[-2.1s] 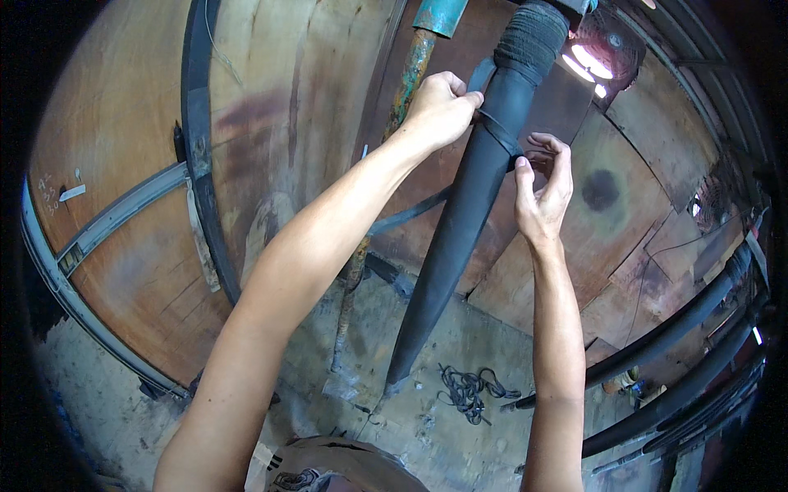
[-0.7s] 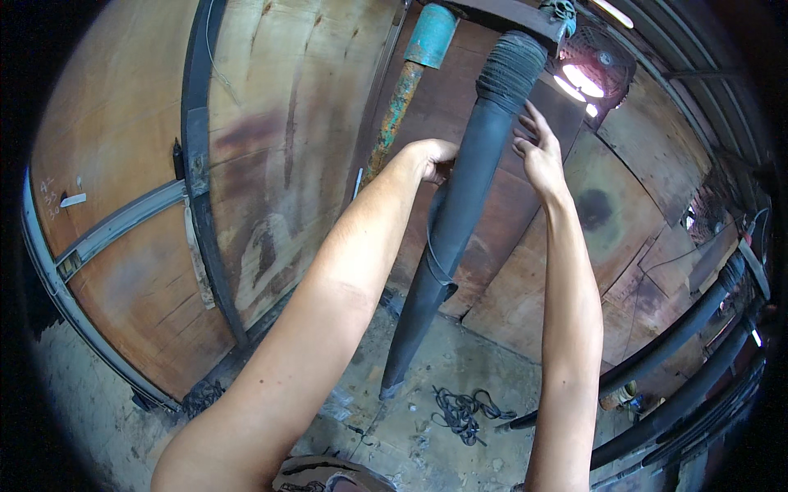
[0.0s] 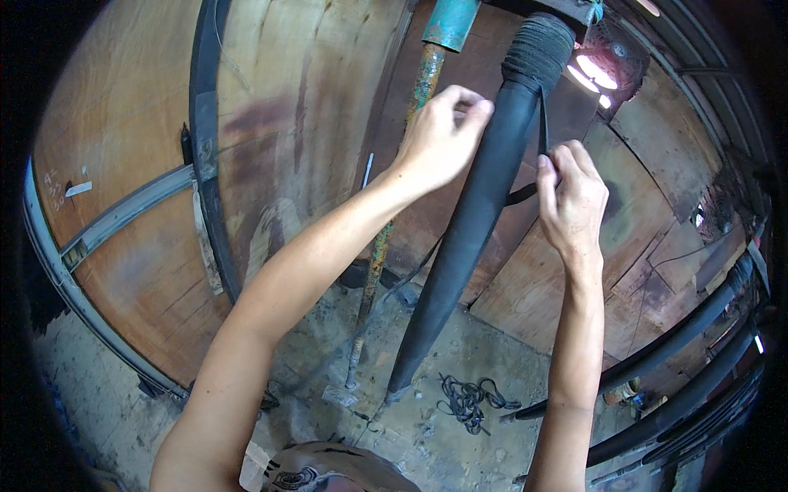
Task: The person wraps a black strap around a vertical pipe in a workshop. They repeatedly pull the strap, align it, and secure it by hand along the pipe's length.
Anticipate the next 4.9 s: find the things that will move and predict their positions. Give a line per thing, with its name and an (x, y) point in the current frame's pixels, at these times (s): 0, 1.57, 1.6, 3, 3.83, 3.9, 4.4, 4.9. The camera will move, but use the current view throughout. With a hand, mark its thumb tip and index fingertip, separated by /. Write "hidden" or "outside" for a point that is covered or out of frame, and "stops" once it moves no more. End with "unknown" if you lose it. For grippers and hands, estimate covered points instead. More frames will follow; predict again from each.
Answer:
black rubber strap: (515, 197) (416, 261) (416, 261) (450, 352) (375, 392) (377, 396) (353, 395) (189, 357)
left hand: (489, 107)/(482, 111) (467, 142)/(470, 147) (473, 146)/(473, 151) (350, 278)/(358, 272) (348, 429)/(348, 424) (356, 426)/(357, 420) (359, 412)/(356, 403) (177, 334)/(177, 326)
right hand: (541, 159)/(549, 164) (501, 201)/(498, 189) (518, 185)/(516, 171) (501, 298)/(506, 306) (418, 384)/(424, 386) (422, 381)/(427, 383) (358, 383)/(362, 385) (394, 328)/(393, 325)

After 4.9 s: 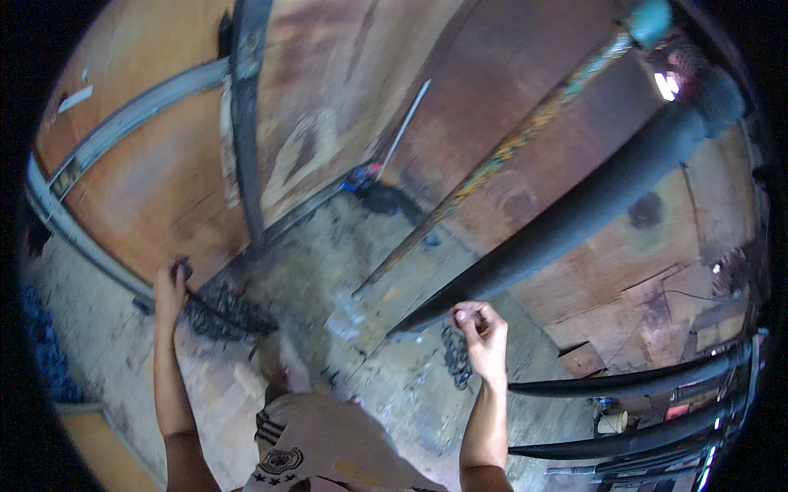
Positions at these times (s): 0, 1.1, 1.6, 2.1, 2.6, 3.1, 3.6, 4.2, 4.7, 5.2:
black rubber strap: (717, 98) (717, 98) (717, 98) (717, 98) (717, 98) (712, 107) (715, 105) (705, 101) (700, 97) (698, 95)
long black rubber-sleeved pipe: (573, 215) (595, 208) (577, 196) (604, 200) (608, 199) (604, 202) (609, 203) (600, 199) (591, 198) (584, 200)
left hand: (183, 271)/(184, 261) (500, 213)/(476, 163) (502, 220)/(480, 203) (555, 247)/(584, 214) (678, 77)/(640, 91) (677, 96)/(651, 105) (692, 93)/(662, 110) (678, 102)/(668, 110) (672, 99)/(663, 103) (672, 100)/(665, 102)
right hand: (466, 311)/(464, 306) (566, 239)/(570, 220) (562, 239)/(562, 227) (665, 191)/(659, 177) (702, 107)/(692, 127) (695, 114)/(687, 119) (688, 111)/(687, 120) (686, 109)/(684, 112) (684, 111)/(685, 112) (683, 118)/(687, 114)

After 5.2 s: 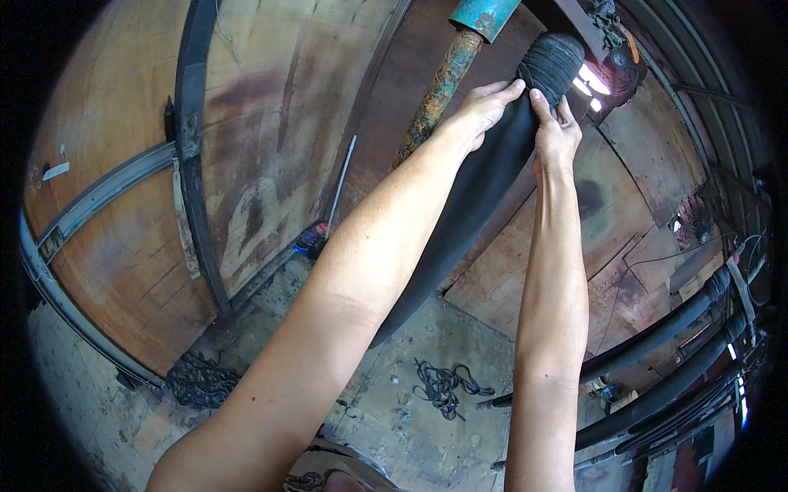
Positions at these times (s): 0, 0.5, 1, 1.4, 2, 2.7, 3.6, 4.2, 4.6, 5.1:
black rubber strap: (549, 64) (549, 65) (551, 66) (547, 84) (570, 106) (453, 96) (557, 64) (558, 91) (560, 150) (512, 186)
long black rubber-sleeved pipe: (470, 199) (485, 202) (477, 216) stops
left hand: (522, 81)/(524, 86) (518, 78)/(510, 86) (515, 77)/(508, 75) (434, 94)/(493, 112) (413, 190)/(393, 154) (396, 174)/(390, 150) (364, 300)/(352, 270) (319, 339)/(311, 317) (267, 383)/(260, 369) (290, 381)/(283, 367)
right hand: (535, 92)/(548, 87) (533, 90)/(547, 84) (539, 87)/(549, 86) (554, 111)/(564, 104) (577, 136)/(582, 128) (564, 138)/(568, 129) (564, 125)/(569, 102) (548, 100)/(543, 102) (577, 117)/(569, 121) (530, 126)/(536, 122)

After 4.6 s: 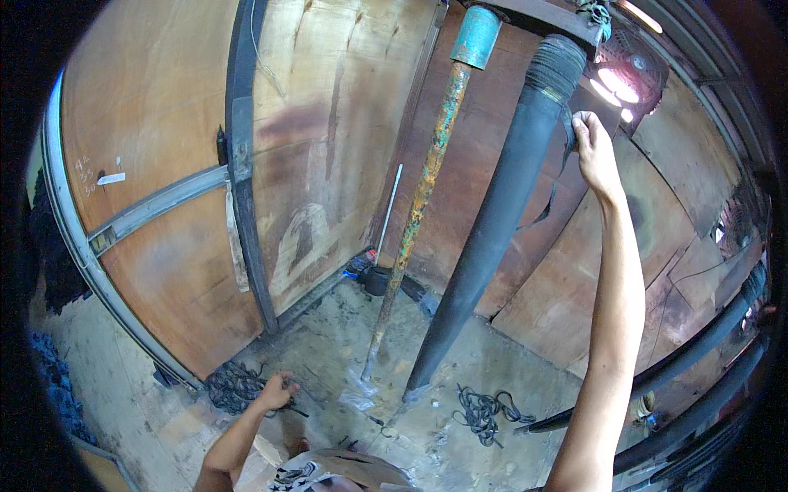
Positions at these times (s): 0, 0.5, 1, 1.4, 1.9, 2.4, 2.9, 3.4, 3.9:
black rubber strap: (565, 154) (515, 190) (476, 161) (526, 145) (563, 190) (507, 199) (474, 162) (510, 174) (525, 204)
left hand: (299, 385)/(295, 373) (322, 385)/(317, 373) (356, 394)/(356, 380) (362, 367)/(361, 349) (321, 409)/(318, 397) (334, 402)/(331, 389) (332, 401)/(329, 387) (323, 410)/(319, 398) (361, 365)/(363, 347)
right hand: (578, 120)/(573, 125) (525, 132)/(532, 129) (561, 110)/(565, 108) (560, 105)/(548, 99) (585, 116)/(574, 118) (501, 121)/(511, 123) (569, 109)/(565, 103) (557, 139)/(554, 136) (498, 148)/(525, 146)

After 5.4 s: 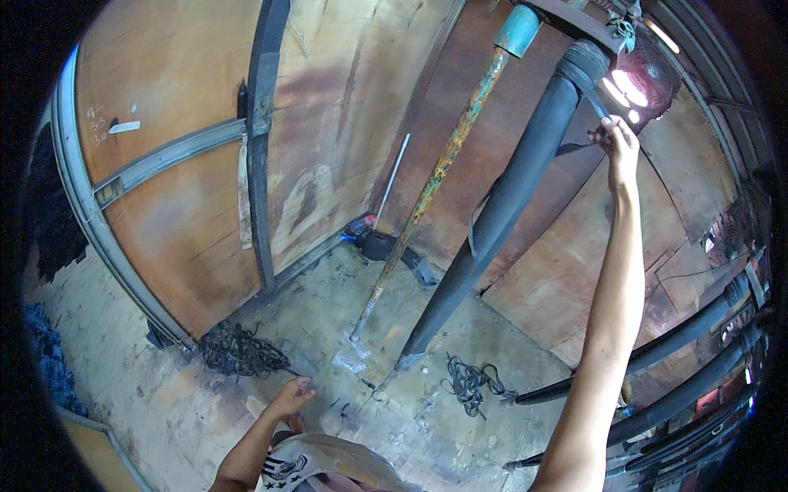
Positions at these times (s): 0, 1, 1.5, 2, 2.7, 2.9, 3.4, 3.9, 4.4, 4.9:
black rubber strap: (569, 148) (475, 141) (495, 137) (506, 174) (568, 179) (510, 174) (476, 147) (502, 144) (481, 179) (541, 173)
left hand: (314, 393)/(310, 379) (264, 392)/(262, 380) (254, 385)/(253, 372) (307, 375)/(302, 361) (273, 378)/(269, 368) (273, 381)/(269, 370) (270, 385)/(265, 374) (268, 391)/(263, 379) (274, 389)/(269, 379) (286, 378)/(285, 367)
right hand: (601, 119)/(594, 119) (504, 174)/(505, 174) (579, 145)/(583, 137) (569, 136)/(556, 129) (575, 131)/(572, 127) (537, 141)/(534, 133) (592, 115)/(597, 99) (612, 107)/(609, 106) (579, 127)/(582, 127) (574, 130)/(576, 125)

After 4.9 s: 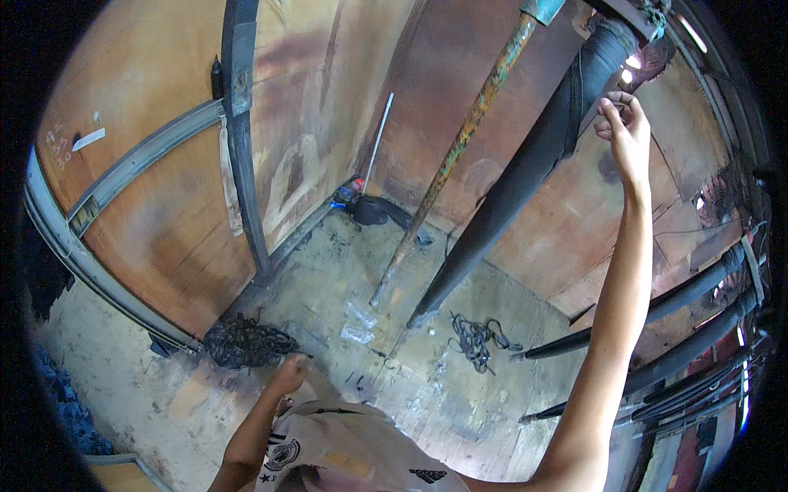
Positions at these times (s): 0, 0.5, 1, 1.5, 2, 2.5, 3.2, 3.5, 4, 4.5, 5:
black rubber strap: (569, 145) (561, 198) (477, 182) (459, 234) (572, 200) (504, 155) (494, 149) (491, 158) (482, 163) (556, 190) (549, 221)
left hand: (309, 370)/(304, 357) (317, 378)/(312, 364) (383, 328)/(379, 311) (339, 355)/(333, 341) (313, 368)/(306, 357) (312, 376)/(306, 363) (304, 379)/(298, 367) (308, 376)/(301, 364) (301, 388)/(293, 377) (318, 382)/(312, 369) (312, 391)/(307, 380)
right hand: (606, 106)/(605, 100) (571, 164)/(569, 157) (524, 186)/(530, 179) (559, 139)/(548, 131) (565, 180)/(565, 168) (580, 154)/(579, 148) (574, 120)/(561, 111) (576, 110)/(558, 99) (582, 106)/(570, 103) (562, 180)/(561, 157) (528, 232)/(529, 224)

